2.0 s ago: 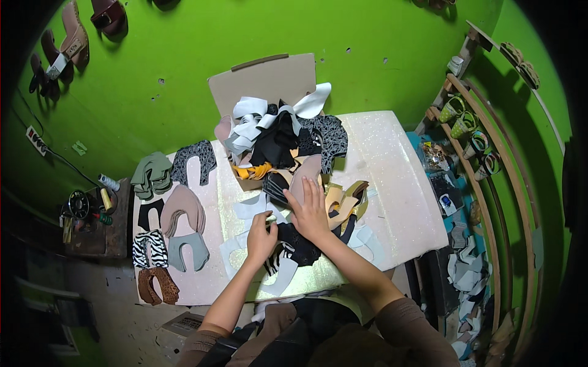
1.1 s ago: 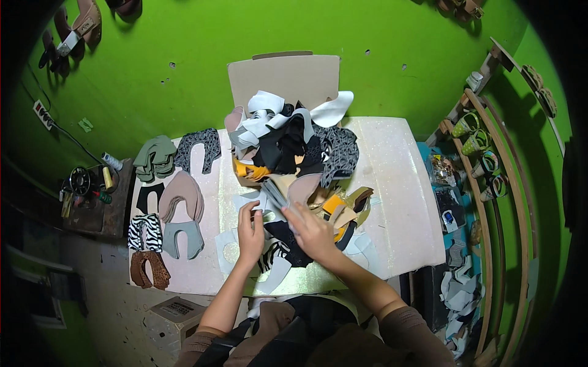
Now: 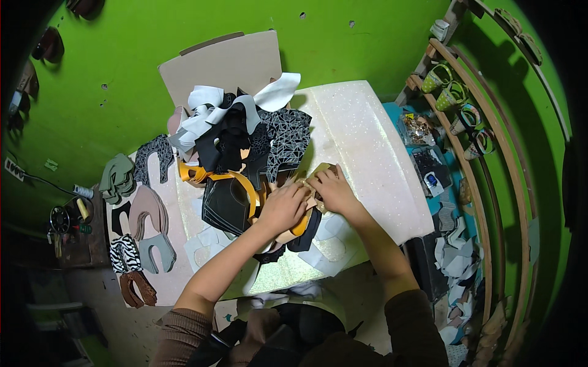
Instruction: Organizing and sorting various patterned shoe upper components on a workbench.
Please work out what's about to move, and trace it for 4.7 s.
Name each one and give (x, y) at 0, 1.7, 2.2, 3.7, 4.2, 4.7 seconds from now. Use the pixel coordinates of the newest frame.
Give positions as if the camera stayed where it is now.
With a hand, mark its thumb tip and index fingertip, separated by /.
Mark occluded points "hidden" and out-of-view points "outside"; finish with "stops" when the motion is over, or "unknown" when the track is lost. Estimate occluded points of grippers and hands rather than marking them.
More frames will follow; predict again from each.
leopard print shoe upper: hidden (155, 241) (168, 262) (168, 271) (138, 282) (135, 280)
left hand: (305, 203)/(305, 188) (154, 229)/(157, 221) (167, 257)/(158, 236) (165, 266)/(168, 258) (135, 286)/(133, 280) (130, 283)/(128, 278)
right hand: (320, 194)/(312, 182) (171, 248)/(166, 226) (177, 258)/(176, 251) (185, 265)/(184, 247) (152, 282)/(155, 284) (152, 279)/(155, 274)

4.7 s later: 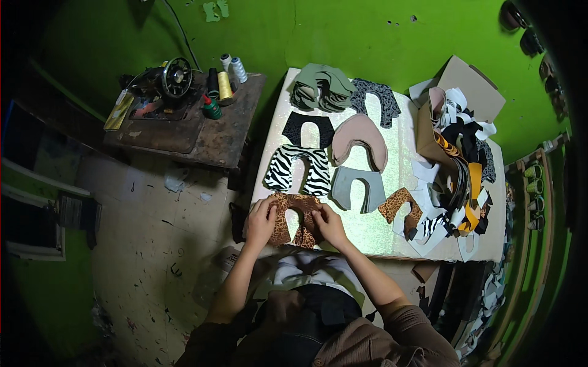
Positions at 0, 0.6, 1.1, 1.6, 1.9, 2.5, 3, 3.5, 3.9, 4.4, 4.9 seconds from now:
leopard print shoe upper: (401, 203) (401, 203) (400, 199) (409, 206) (412, 207) (367, 209) (302, 207) (298, 205) (304, 209) stops
left hand: (274, 207)/(273, 199) (291, 218)/(289, 202) (384, 207)/(389, 198) (401, 211)/(406, 192) (399, 213)/(397, 201) (347, 200)/(343, 200) (281, 207)/(279, 205) (282, 205)/(278, 196) (288, 222)/(289, 202) (353, 226)/(360, 213) (399, 217)/(405, 201)
right hand: (312, 213)/(315, 209) (309, 233)/(308, 221) (400, 207)/(406, 197) (404, 207)/(406, 199) (412, 213)/(412, 202) (371, 222)/(363, 214) (317, 212)/(318, 213) (309, 221)/(317, 213) (294, 228)/(300, 206) (378, 224)/(386, 211) (413, 221)/(412, 218)

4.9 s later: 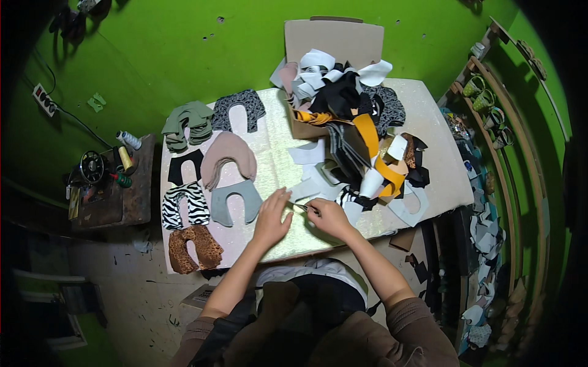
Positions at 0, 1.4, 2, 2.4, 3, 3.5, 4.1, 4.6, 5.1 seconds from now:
zebra print shoe upper: (306, 195) (190, 199) (188, 196) (181, 195) stops
zebra print shoe upper: hidden (300, 210) (300, 210) (300, 210) (322, 217) (329, 237) (294, 204) (289, 209) (280, 216)
zebra print shoe upper: (349, 197) (349, 197) (349, 197) (349, 197) (349, 197) (349, 197) (335, 209) (336, 203) (324, 212)
left hand: (291, 213)/(289, 195) (180, 217)/(176, 214) (179, 210)/(171, 202) (202, 212)/(196, 200) (321, 238)/(321, 219) (325, 246)/(321, 227) (285, 215)/(288, 210) (274, 215)/(281, 211) (264, 216)/(275, 213)
right hand: (310, 211)/(310, 208) (222, 208)/(217, 196) (210, 216)/(208, 202) (227, 222)/(224, 212) (324, 247)/(323, 225) (335, 241)/(325, 233) (339, 204)/(334, 193) (337, 219)/(333, 197) (330, 202)/(322, 193)

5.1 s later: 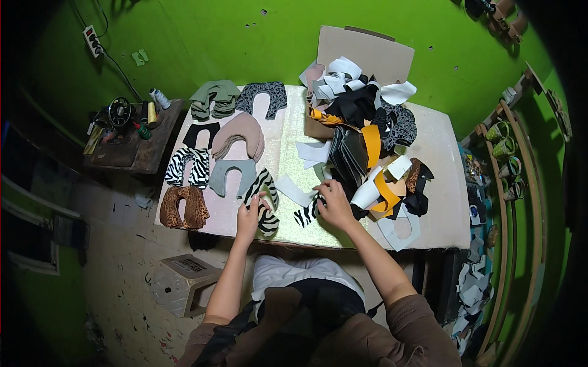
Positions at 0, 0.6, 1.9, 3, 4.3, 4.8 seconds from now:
zebra print shoe upper: (264, 195) (248, 194) (204, 163) (189, 155) stops
zebra print shoe upper: (312, 209) (314, 210) (214, 168) hidden hidden hidden
left hand: (254, 195)/(266, 196) (232, 188)/(253, 190) (201, 181)/(207, 176) (194, 177)/(185, 161) (234, 173)/(231, 156) (334, 180)/(330, 157)
right hand: (321, 202)/(315, 191) (313, 201)/(308, 197) (232, 167)/(230, 169) (200, 177)/(209, 157) (236, 177)/(240, 162) (342, 182)/(351, 162)

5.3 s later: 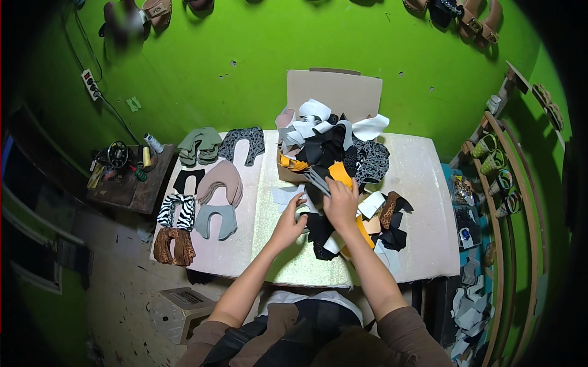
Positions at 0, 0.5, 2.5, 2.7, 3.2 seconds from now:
stack of glossy black shoe uppers: (320, 180) (333, 140) (273, 208) stops
glossy black shoe upper: hidden hidden (263, 233) (247, 240) (233, 250)
orange shoe upper: (340, 174) (351, 135) (332, 229) stops
left hand: (304, 217)/(299, 192) (294, 195)/(297, 183) (255, 250)/(234, 232) (241, 258)/(221, 240) (226, 265)/(208, 246)
right hand: (328, 194)/(329, 178) (344, 162)/(352, 146) (276, 243)/(293, 216) (260, 248)/(270, 227) (247, 259)/(256, 242)

